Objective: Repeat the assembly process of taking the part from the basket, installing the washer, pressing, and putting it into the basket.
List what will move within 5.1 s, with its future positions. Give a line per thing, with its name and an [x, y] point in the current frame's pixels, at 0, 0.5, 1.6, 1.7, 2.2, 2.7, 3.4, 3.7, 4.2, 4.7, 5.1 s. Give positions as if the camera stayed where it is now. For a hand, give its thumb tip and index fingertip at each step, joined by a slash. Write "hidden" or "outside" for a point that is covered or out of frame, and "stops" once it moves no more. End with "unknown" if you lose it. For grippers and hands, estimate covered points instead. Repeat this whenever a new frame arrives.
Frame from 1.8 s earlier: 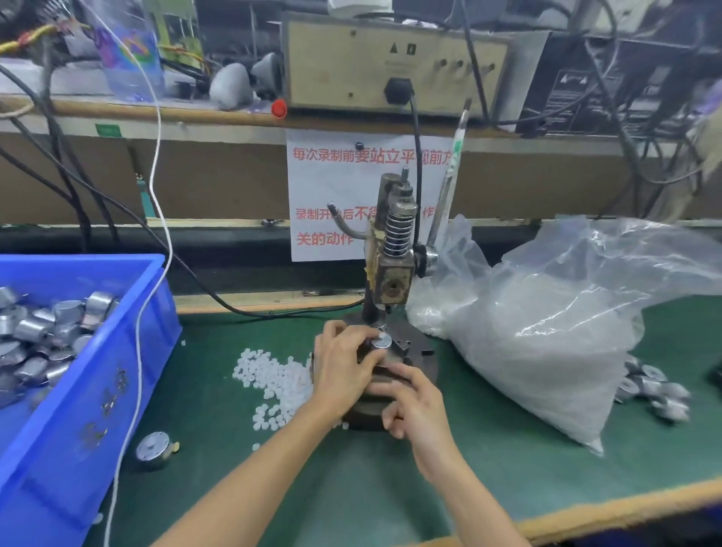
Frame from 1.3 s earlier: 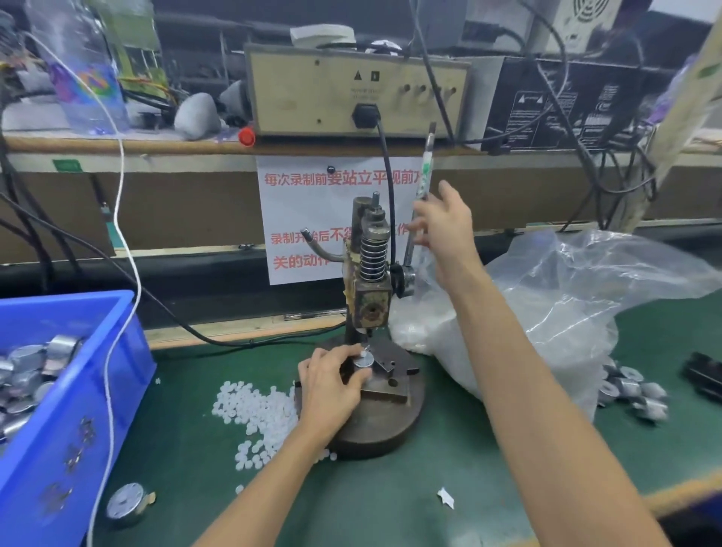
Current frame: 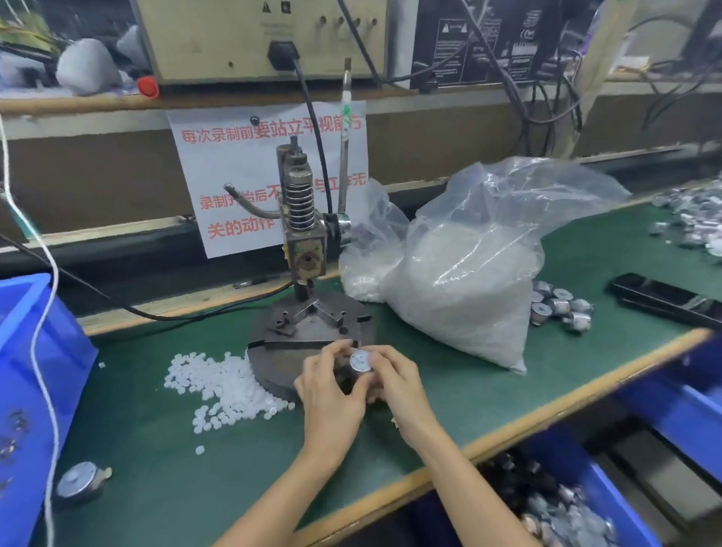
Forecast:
small silver cylindrical motor: [360, 362] [555, 469] hidden hidden hidden hidden hidden hidden hidden hidden hidden
small silver cylindrical motor: hidden hidden hidden hidden hidden hidden hidden [241, 420] [240, 422] [232, 423] [220, 429]
left hand: [372, 373]/[358, 342] [557, 491]/[575, 465] [409, 392]/[415, 396] [348, 380]/[353, 385] outside outside [174, 335]/[154, 361] [219, 448]/[200, 446] [222, 428]/[224, 432] [209, 444]/[209, 420] [208, 447]/[210, 413]
right hand: [370, 358]/[356, 357] [551, 463]/[537, 447] [456, 368]/[447, 363] [391, 359]/[379, 357] outside outside [154, 357]/[136, 345] [233, 426]/[224, 414] [242, 427]/[232, 413] [231, 427]/[227, 413] [222, 445]/[210, 425]

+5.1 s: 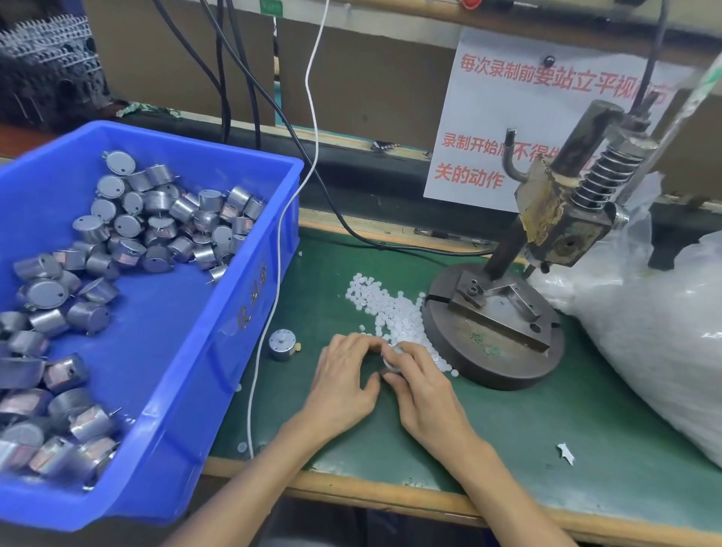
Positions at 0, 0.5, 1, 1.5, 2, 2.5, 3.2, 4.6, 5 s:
metal press lever with green-white tape: [671, 130] [671, 130] [671, 130] [682, 120] outside [682, 119] stops
small silver cylindrical motor: [391, 360] [401, 359] [510, 303] [508, 296] [508, 295] [505, 295] outside hidden hidden
left hand: [376, 368]/[387, 341] [406, 379]/[405, 349] [519, 302]/[507, 279] [513, 299]/[507, 280] [513, 299]/[505, 281] [511, 297]/[501, 279] outside [504, 340]/[501, 349] [243, 190]/[239, 196]
right hand: [391, 374]/[383, 351] [406, 357]/[403, 352] [529, 347]/[534, 329] [684, 131]/[696, 101] [674, 214]/[721, 202] [570, 316]/[567, 306] outside [531, 353]/[522, 355] [377, 294]/[359, 297]

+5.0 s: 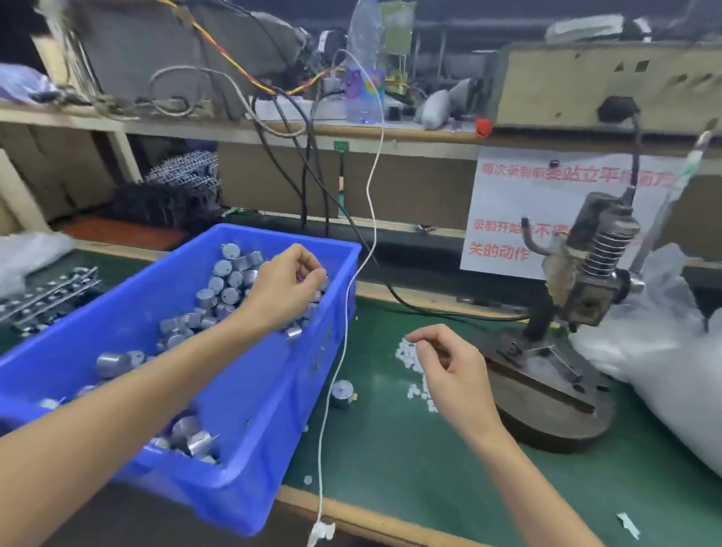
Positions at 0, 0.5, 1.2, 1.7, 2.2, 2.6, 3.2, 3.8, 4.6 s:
small silver cylindrical motor: hidden hidden hidden [475, 423] [461, 408] [456, 414] [443, 412] [546, 379] [546, 354]
left hand: [321, 268]/[319, 272] [298, 346]/[296, 325] [453, 362]/[464, 330] [422, 395]/[420, 403] [430, 401]/[435, 405] [431, 414]/[441, 409] [419, 423]/[437, 393] [559, 392]/[553, 366] [562, 363]/[544, 343]
right hand: [420, 345]/[404, 346] [387, 335]/[371, 335] [451, 332]/[442, 338] [466, 419]/[463, 411] [455, 410]/[455, 396] [452, 418]/[452, 403] [444, 426]/[436, 403] [555, 379]/[545, 375] [670, 189]/[667, 179]

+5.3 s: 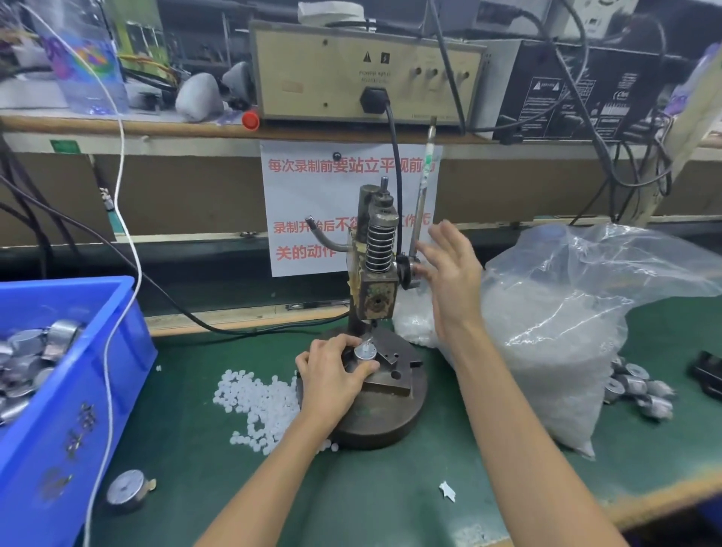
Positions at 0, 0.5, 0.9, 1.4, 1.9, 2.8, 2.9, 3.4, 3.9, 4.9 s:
small silver cylindrical motor: [364, 352] [441, 448] outside hidden hidden hidden hidden hidden hidden hidden
small silver cylindrical motor: hidden hidden hidden hidden hidden hidden hidden hidden [85, 352] [307, 452]
left hand: [379, 356]/[361, 339] [454, 465]/[447, 439] outside outside [560, 539]/[575, 523] outside outside outside [89, 332]/[86, 341] [273, 448]/[262, 454]
right hand: [422, 250]/[431, 224] [445, 430]/[434, 446] outside outside [589, 494]/[582, 482] outside outside outside [44, 373]/[49, 351] [297, 461]/[296, 437]

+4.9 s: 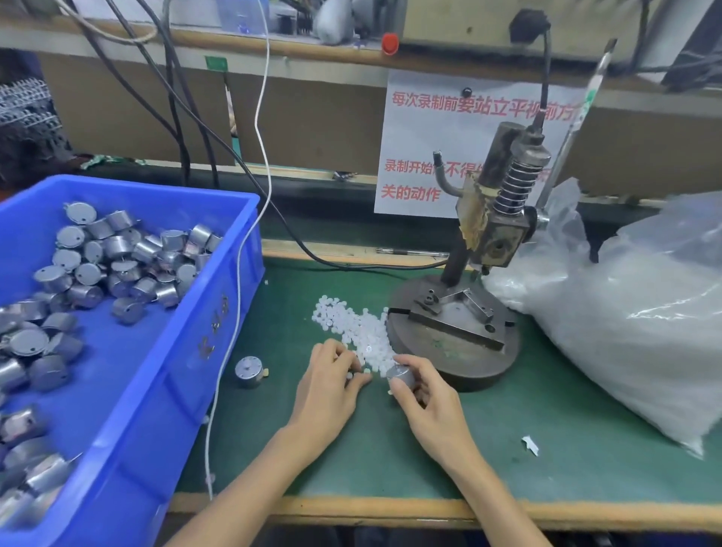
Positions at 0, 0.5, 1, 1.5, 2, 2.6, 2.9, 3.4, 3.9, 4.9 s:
metal press lever with green-white tape: [576, 124] [576, 124] [576, 124] [576, 124] [576, 124] [576, 124] [576, 124] [576, 124] [576, 124] [651, 200]
small silver cylindrical motor: [400, 377] [401, 376] [395, 376] [389, 379] [384, 381] [378, 379] [393, 373] [456, 308] [460, 301] [462, 300]
left hand: [365, 368]/[355, 370] [367, 376]/[353, 365] [373, 374]/[375, 380] [356, 371]/[368, 371] [366, 380]/[369, 370] [348, 398]/[374, 368] [392, 395]/[388, 369] [462, 312]/[453, 290] [465, 305]/[455, 288] [468, 305]/[456, 290]
right hand: [389, 382]/[392, 361] [390, 384]/[398, 368] [391, 382]/[394, 362] [388, 379]/[387, 364] [381, 386]/[379, 370] [377, 395]/[372, 372] [394, 373]/[390, 364] [473, 339]/[477, 324] [524, 290]/[519, 279] [600, 200]/[623, 188]

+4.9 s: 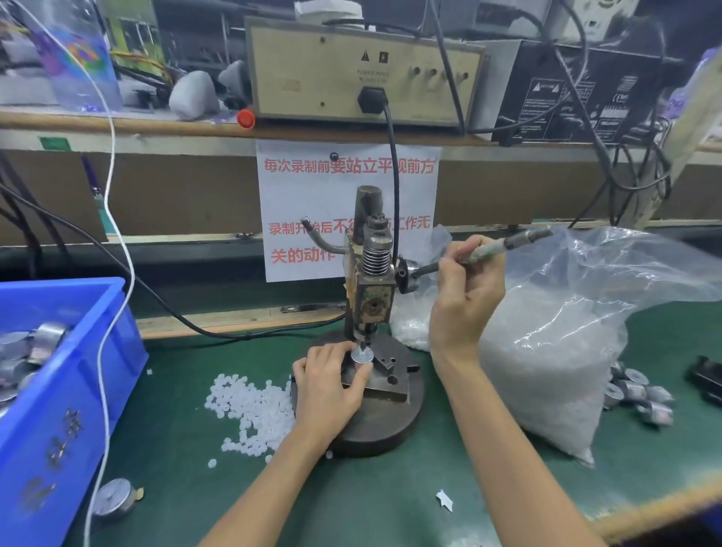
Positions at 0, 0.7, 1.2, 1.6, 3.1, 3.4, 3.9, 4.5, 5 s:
metal press lever with green-white tape: [483, 252] [421, 212] stops
small silver cylindrical motor: [362, 355] [397, 400] outside hidden hidden hidden hidden hidden hidden
small silver cylindrical motor: hidden hidden hidden hidden hidden hidden [10, 403] [261, 377] [280, 459]
left hand: [368, 360]/[356, 345] [414, 414]/[399, 391] outside outside outside outside [21, 407]/[8, 406] [197, 415]/[203, 400] [260, 474]/[262, 479]
right hand: [446, 255]/[457, 245] [413, 399]/[398, 395] outside outside outside outside outside [255, 370]/[257, 363] [279, 461]/[274, 442]

